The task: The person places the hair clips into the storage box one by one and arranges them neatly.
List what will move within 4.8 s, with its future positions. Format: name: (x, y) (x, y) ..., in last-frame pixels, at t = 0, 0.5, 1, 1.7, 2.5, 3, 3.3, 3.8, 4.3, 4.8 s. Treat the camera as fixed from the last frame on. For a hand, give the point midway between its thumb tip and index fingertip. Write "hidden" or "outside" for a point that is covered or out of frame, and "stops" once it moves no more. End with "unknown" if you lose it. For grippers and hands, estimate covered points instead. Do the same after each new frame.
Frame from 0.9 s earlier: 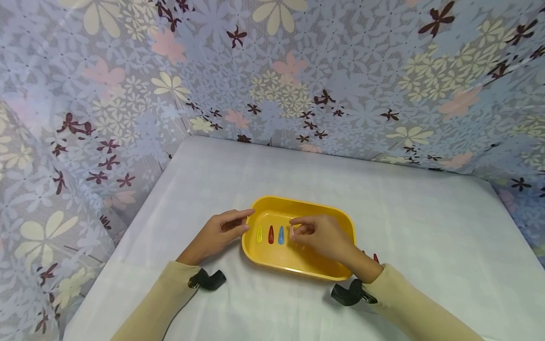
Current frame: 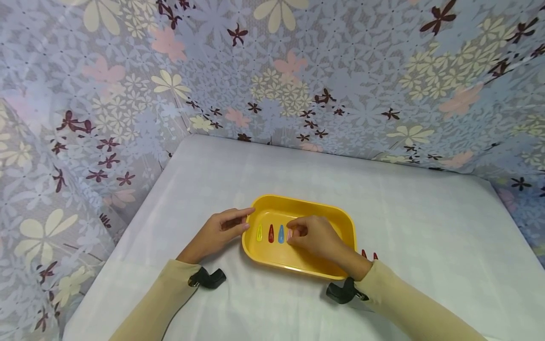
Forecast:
right hand: (294, 234) (308, 222) (374, 224) (380, 257) (377, 259) (375, 259) (376, 259) (376, 260) (377, 260) (383, 256)

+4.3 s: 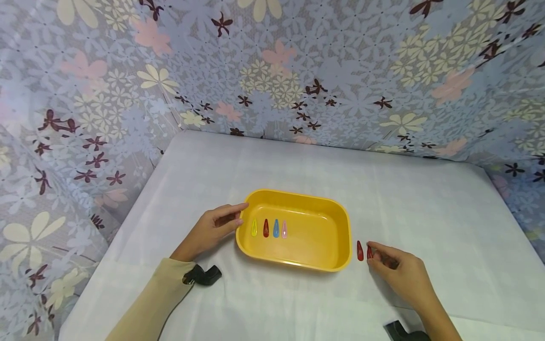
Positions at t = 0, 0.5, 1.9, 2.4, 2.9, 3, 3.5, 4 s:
red hair clip: (370, 252) (376, 251) (324, 225) (308, 223) (297, 223) (295, 222) (291, 226) (291, 227)
right hand: (373, 250) (379, 246) (328, 222) (313, 223) (302, 221) (300, 222) (294, 227) (296, 226)

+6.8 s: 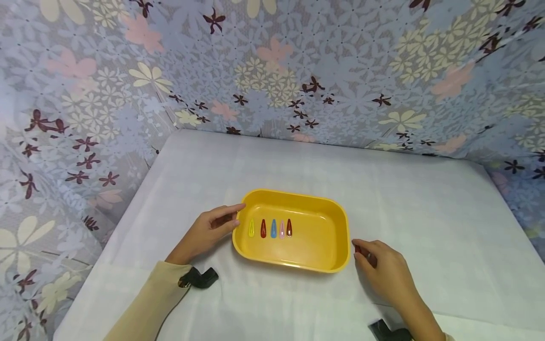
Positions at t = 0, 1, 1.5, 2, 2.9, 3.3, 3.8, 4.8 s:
red hair clip: (357, 250) (358, 251) (359, 249) (362, 245) (353, 210) (322, 211) (303, 219) (294, 227)
right hand: (359, 247) (359, 247) (361, 246) (366, 241) (359, 206) (328, 210) (310, 219) (300, 228)

